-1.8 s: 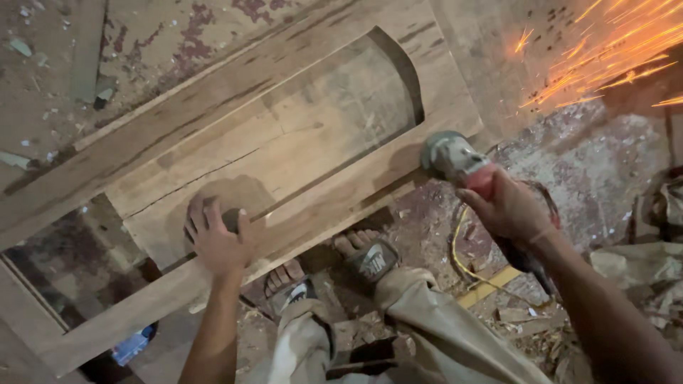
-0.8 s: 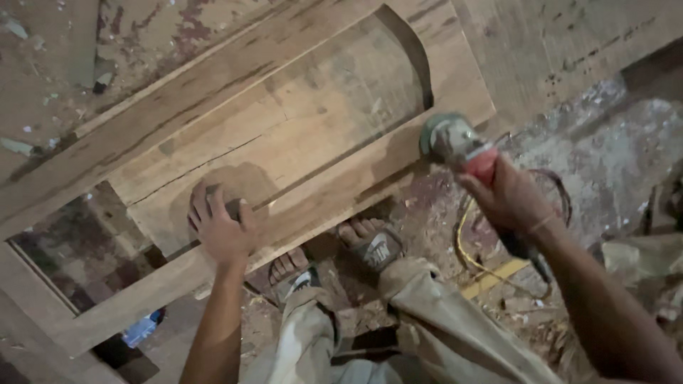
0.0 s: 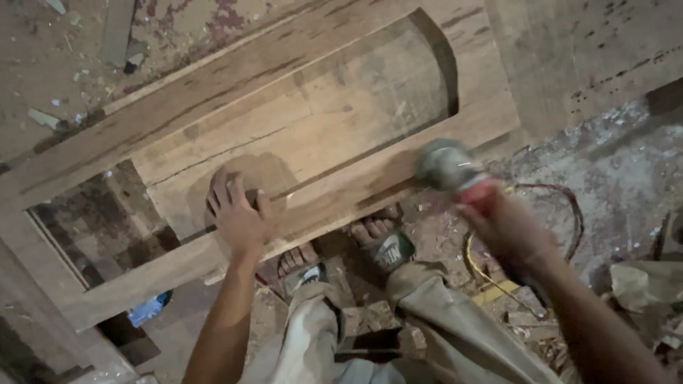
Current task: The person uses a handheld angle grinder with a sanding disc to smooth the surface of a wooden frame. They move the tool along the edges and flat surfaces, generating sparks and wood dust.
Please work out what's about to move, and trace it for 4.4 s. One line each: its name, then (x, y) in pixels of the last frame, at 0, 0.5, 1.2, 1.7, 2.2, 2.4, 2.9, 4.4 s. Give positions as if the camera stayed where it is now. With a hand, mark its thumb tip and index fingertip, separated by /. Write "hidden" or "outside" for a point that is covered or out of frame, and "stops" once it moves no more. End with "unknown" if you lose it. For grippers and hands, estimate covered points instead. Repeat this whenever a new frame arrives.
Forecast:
red and black angle grinder: (482, 199) (534, 168) (523, 63) (509, 89) (496, 115) (452, 116) (187, 194) (134, 197)
wooden frame with arched opening: (309, 206) (301, 207) (304, 207) (301, 217) (313, 213) (289, 234) (219, 244) (219, 244)
left hand: (261, 193)/(240, 174) (261, 190)/(239, 172) (267, 192)/(246, 171) (285, 248)/(256, 215) (320, 236)/(302, 204) (296, 238)/(294, 212) (214, 220)/(233, 214) (147, 211)/(174, 205)
right hand: (459, 208)/(476, 206) (509, 166)/(533, 165) (503, 64)/(517, 72) unknown

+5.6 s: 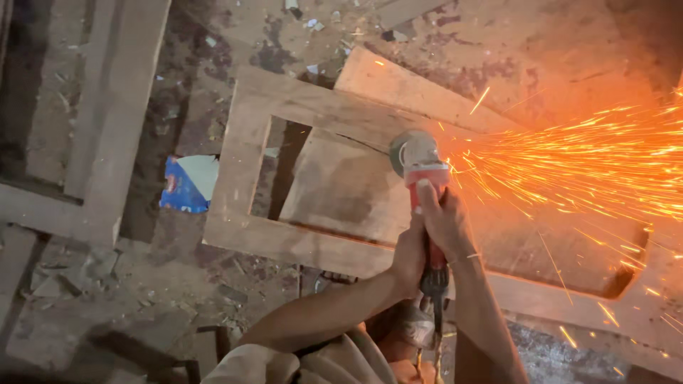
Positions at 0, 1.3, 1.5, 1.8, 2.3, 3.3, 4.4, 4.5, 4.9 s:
red and black angle grinder: (429, 192) (466, 217) (404, 187) (391, 169) (471, 186) (485, 199) (396, 164) (392, 159) (485, 193)
left hand: (417, 208)/(440, 234) (456, 236)/(466, 254) (394, 210)/(423, 223) (387, 192)/(416, 195) (456, 202)/(478, 230) (467, 217)/(485, 246) (386, 187)/(415, 204) (384, 184)/(410, 206) (471, 204)/(487, 235)
right hand: (425, 184)/(422, 191) (467, 208)/(458, 219) (397, 183)/(398, 180) (381, 161)/(393, 160) (466, 177)/(462, 187) (484, 188)/(481, 197) (389, 158)/(400, 163) (382, 156)/(399, 160) (482, 178)/(471, 191)

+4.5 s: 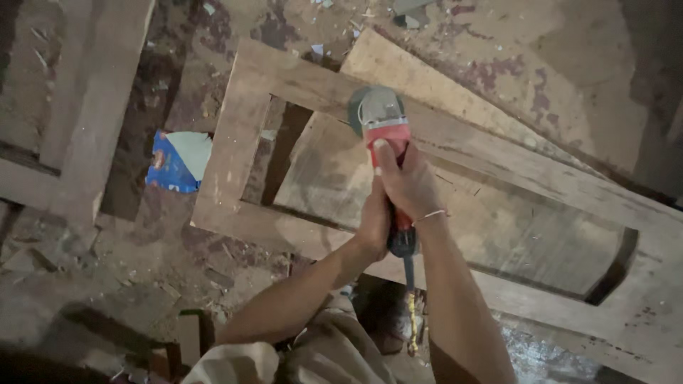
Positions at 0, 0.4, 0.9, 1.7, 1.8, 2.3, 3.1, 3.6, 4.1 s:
red and black angle grinder: (388, 151) (477, 193) (457, 191) (437, 185) (420, 170) (432, 168) (429, 178) (477, 194) (509, 212)
left hand: (378, 177)/(402, 201) (463, 203)/(475, 235) (441, 209)/(451, 234) (422, 201)/(441, 223) (407, 188)/(432, 219) (420, 187)/(441, 211) (411, 197)/(430, 224) (456, 207)/(470, 241) (407, 197)/(417, 181)
right hand: (380, 148)/(395, 154) (477, 178)/(464, 190) (450, 180)/(444, 190) (427, 172)/(420, 183) (410, 162)/(408, 171) (424, 157)/(424, 167) (414, 168)/(411, 172) (473, 181)/(466, 188) (492, 209)/(512, 209)

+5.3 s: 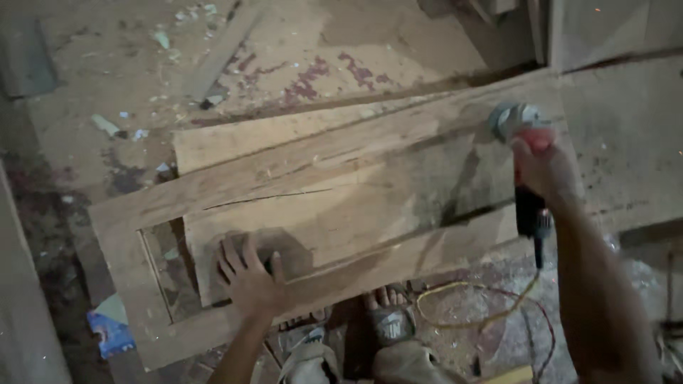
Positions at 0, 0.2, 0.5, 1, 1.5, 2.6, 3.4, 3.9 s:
red and black angle grinder: (531, 149) (458, 175) (393, 180) (486, 142) (454, 156) (399, 177) (444, 171) (342, 189)
right hand: (506, 146)/(511, 149) (442, 179)/(452, 185) (384, 189)/(407, 170) (463, 141)/(473, 140) (431, 161)/(442, 158) (392, 186)/(411, 172) (428, 171)/(432, 173) (338, 202)/(358, 186)

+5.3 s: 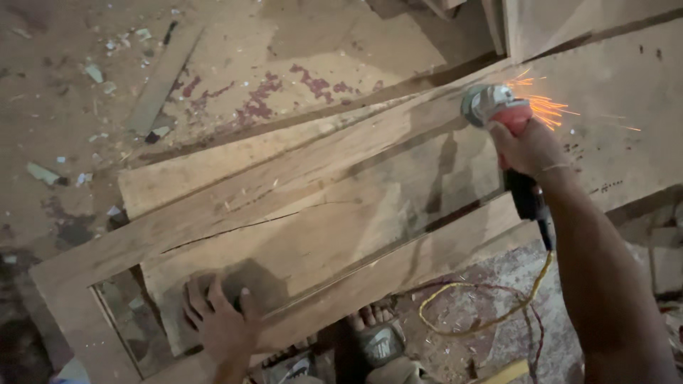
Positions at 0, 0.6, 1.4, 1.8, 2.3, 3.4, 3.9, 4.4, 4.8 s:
red and black angle grinder: (513, 126) (528, 124) (468, 122) (506, 98) (529, 102) (532, 94) (515, 102) (484, 115) (459, 118)
wooden frame with arched opening: (341, 299) (342, 294) (331, 296) (337, 292) (336, 286) (335, 289) (348, 280) (344, 284) (341, 288)
right hand: (492, 128)/(498, 132) (507, 114)/(508, 112) (447, 125)/(452, 127) (486, 102)/(493, 110) (509, 100)/(518, 105) (511, 94)/(513, 95) (495, 103)/(496, 101) (463, 121)/(463, 114) (448, 131)/(452, 124)

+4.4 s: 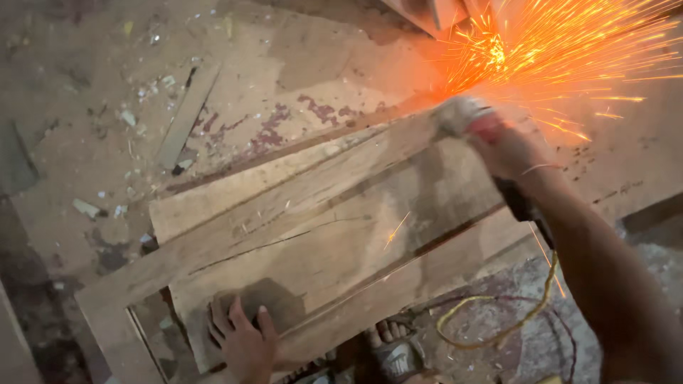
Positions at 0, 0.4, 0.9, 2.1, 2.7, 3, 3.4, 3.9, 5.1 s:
red and black angle grinder: (487, 133) (463, 136) (472, 134) (567, 137) (557, 169) (509, 129) (553, 147) (544, 158) (376, 196)
wooden frame with arched opening: (357, 302) (354, 306) (348, 310) (356, 312) (351, 309) (345, 309) (352, 309) stops
right hand: (466, 140)/(467, 133) (453, 149)/(457, 142) (461, 147)/(480, 141) (547, 127)/(544, 128) (533, 162)/(535, 160) (496, 127)/(498, 132) (530, 145)/(534, 148) (527, 152)/(535, 154) (380, 215)/(399, 198)

